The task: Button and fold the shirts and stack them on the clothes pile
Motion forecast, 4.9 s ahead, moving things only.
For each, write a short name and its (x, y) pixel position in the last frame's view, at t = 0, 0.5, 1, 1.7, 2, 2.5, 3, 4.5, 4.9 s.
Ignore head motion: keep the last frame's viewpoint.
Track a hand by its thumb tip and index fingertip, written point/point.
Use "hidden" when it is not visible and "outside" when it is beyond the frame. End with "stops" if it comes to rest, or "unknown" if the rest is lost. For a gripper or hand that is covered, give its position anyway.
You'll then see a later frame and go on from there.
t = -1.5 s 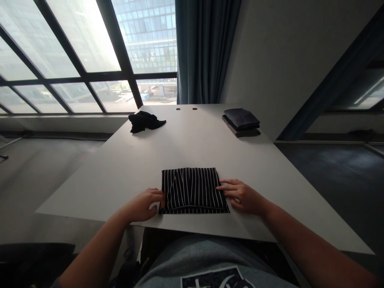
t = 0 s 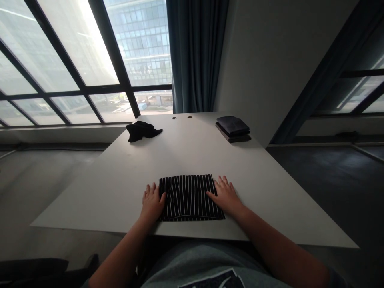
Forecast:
black shirt with white pinstripes: (190, 197) (188, 198) (191, 193) (206, 150) (211, 127) (223, 124) (234, 121) stops
left hand: (163, 193)/(158, 186) (165, 195)/(161, 188) (168, 194)/(163, 179) (182, 173)/(181, 167) (180, 174)/(181, 168) (179, 175)/(181, 169) (179, 175)/(181, 169) (158, 142)/(157, 142) (156, 138)/(155, 137)
right hand: (208, 192)/(215, 181) (206, 194)/(207, 171) (209, 183)/(198, 176) (217, 141)/(207, 137) (218, 121)/(210, 115) unknown

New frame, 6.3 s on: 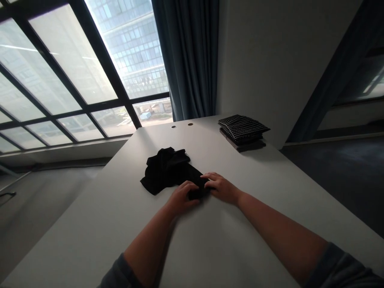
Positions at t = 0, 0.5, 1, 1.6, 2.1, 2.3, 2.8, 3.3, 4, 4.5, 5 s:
black polo shirt: (171, 171) (190, 171) (209, 183) (204, 171) (203, 133) (198, 78) (181, 180) (173, 216) (189, 207) (182, 203) (184, 204)
left hand: (196, 198)/(196, 188) (154, 182)/(157, 177) (136, 167)/(137, 164) (82, 113)/(79, 111) (101, 81)/(100, 80) (78, 57)/(84, 65) (109, 175)/(104, 176) (109, 195)/(108, 195) (165, 169)/(165, 163) (207, 229)/(212, 213) (206, 246)/(213, 230)
right hand: (210, 189)/(203, 187) (242, 168)/(241, 168) (271, 139)/(274, 141) (346, 3)/(354, 22) outside/(307, 12) outside (223, 222)/(223, 215) (158, 226)/(153, 221) (214, 177)/(216, 178) (221, 168)/(220, 170) (230, 177)/(230, 178)

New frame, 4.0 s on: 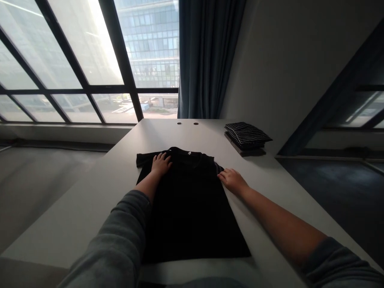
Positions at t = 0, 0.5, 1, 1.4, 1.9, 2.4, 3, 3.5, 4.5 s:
black polo shirt: (187, 202) (181, 197) (182, 198) (188, 197) (188, 197) (188, 197) (194, 194) (194, 192) (191, 189)
left hand: (172, 162)/(171, 157) (211, 220)/(216, 207) (211, 234)/(217, 221) (217, 169)/(215, 164) (206, 154)/(203, 150) (210, 155)/(212, 152) (180, 149)/(179, 144) (184, 147)/(186, 146) (183, 149)/(181, 144)
right hand: (218, 176)/(219, 177) (226, 169)/(224, 170) (233, 178)/(232, 179) (226, 167)/(225, 160) (229, 165)/(231, 159) (223, 166)/(223, 159) (228, 162)/(228, 161) (209, 148)/(205, 146) (205, 150)/(206, 144)

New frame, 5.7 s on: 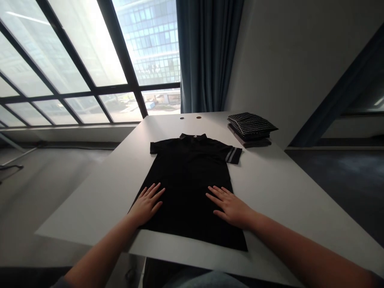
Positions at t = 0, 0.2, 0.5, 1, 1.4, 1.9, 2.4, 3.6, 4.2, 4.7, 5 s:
black polo shirt: (191, 182) (192, 184) (194, 193) (197, 197) (196, 195) stops
left hand: (161, 203)/(165, 190) (167, 210)/(170, 196) (171, 224)/(174, 206) (172, 216)/(175, 203) (188, 158)/(189, 158) (190, 158)/(190, 158) stops
right hand: (213, 213)/(206, 195) (222, 216)/(212, 198) (233, 228)/(221, 207) (229, 213)/(222, 206) (196, 154)/(192, 154) (195, 157)/(192, 156) stops

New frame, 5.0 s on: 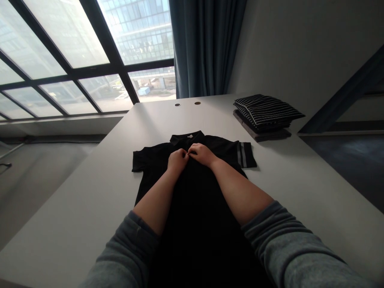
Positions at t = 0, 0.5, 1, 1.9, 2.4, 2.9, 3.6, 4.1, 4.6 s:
right hand: (190, 154)/(188, 155) (190, 154)/(188, 154) (191, 153)/(189, 154) (191, 155)/(188, 154) (191, 154)/(188, 154) (191, 155)/(189, 154) (190, 155)/(189, 154) (193, 154)/(190, 154) (194, 150)/(191, 147)

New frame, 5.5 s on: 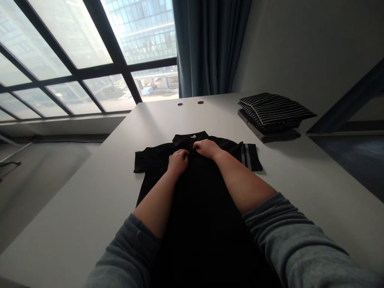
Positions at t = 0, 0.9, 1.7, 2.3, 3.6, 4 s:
left hand: (186, 157)/(191, 155) (189, 149)/(190, 150) stops

